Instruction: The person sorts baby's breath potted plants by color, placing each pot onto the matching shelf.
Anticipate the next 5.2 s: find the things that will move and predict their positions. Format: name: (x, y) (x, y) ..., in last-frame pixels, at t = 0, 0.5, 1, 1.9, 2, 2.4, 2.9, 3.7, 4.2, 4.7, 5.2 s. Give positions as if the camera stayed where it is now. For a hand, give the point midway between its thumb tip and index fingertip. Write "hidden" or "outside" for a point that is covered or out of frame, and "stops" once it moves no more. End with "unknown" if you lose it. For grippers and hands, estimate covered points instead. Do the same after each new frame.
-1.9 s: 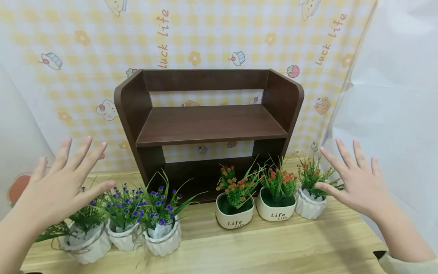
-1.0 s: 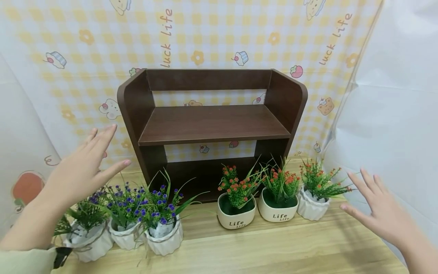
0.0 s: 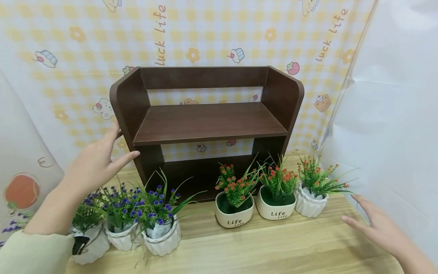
white ribbed pot with orange flowers: (313, 192) (313, 192) (313, 192) (312, 193) (312, 193) (312, 191) (313, 191) (324, 192) (320, 189) (307, 185) (290, 180)
right hand: (350, 205) (329, 205) (322, 204) (313, 201) (314, 201) (314, 199) (314, 198) (327, 200) (323, 195) (308, 196) (290, 193)

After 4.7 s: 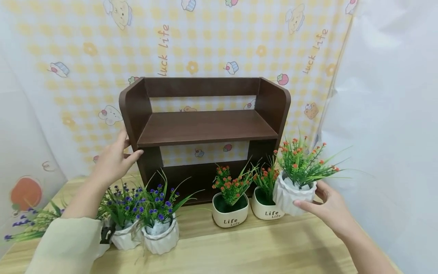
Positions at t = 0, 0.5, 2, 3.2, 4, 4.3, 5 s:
white ribbed pot with orange flowers: (296, 182) (280, 177) (218, 137) (174, 115) (162, 106) stops
right hand: (297, 192) (280, 189) (218, 145) (175, 120) (161, 110) stops

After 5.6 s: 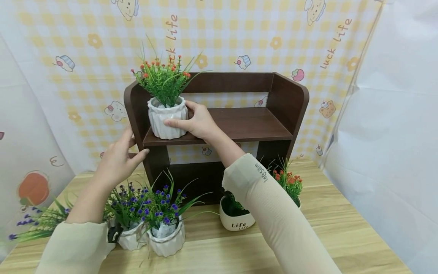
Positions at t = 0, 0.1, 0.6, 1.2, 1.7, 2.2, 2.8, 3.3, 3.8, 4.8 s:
right hand: (166, 111) (166, 111) (167, 111) (182, 108) (209, 111) (229, 131) (254, 160) (277, 185) (302, 200) (303, 192)

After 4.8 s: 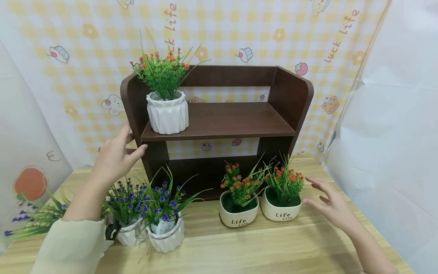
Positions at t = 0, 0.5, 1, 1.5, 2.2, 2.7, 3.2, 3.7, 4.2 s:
cream 'Life' pot with orange flowers: (282, 196) (282, 196) (282, 196) (282, 196) (282, 198) (284, 198) (287, 195) (292, 191) (292, 188)
right hand: (304, 189) (299, 194) (295, 199) (290, 202) (289, 201) (293, 200) (296, 199) (299, 195) (300, 193)

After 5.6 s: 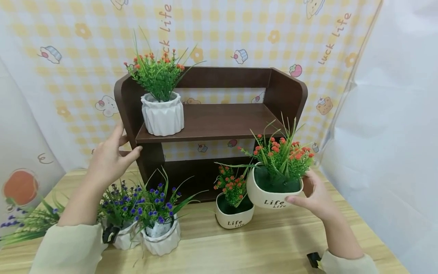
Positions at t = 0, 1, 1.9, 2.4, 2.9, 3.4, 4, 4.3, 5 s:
cream 'Life' pot with orange flowers: (277, 174) (258, 153) (243, 128) (229, 118) (222, 110) (217, 105) (213, 101) stops
right hand: (285, 182) (266, 159) (250, 135) (238, 124) (230, 117) (225, 108) (222, 102) stops

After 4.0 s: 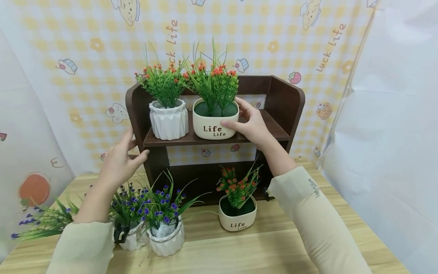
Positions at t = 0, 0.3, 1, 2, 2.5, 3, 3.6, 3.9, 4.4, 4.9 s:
right hand: (224, 107) (223, 106) (222, 106) (223, 107) (223, 108) (226, 110) (235, 125) (240, 135) (254, 149) (265, 165)

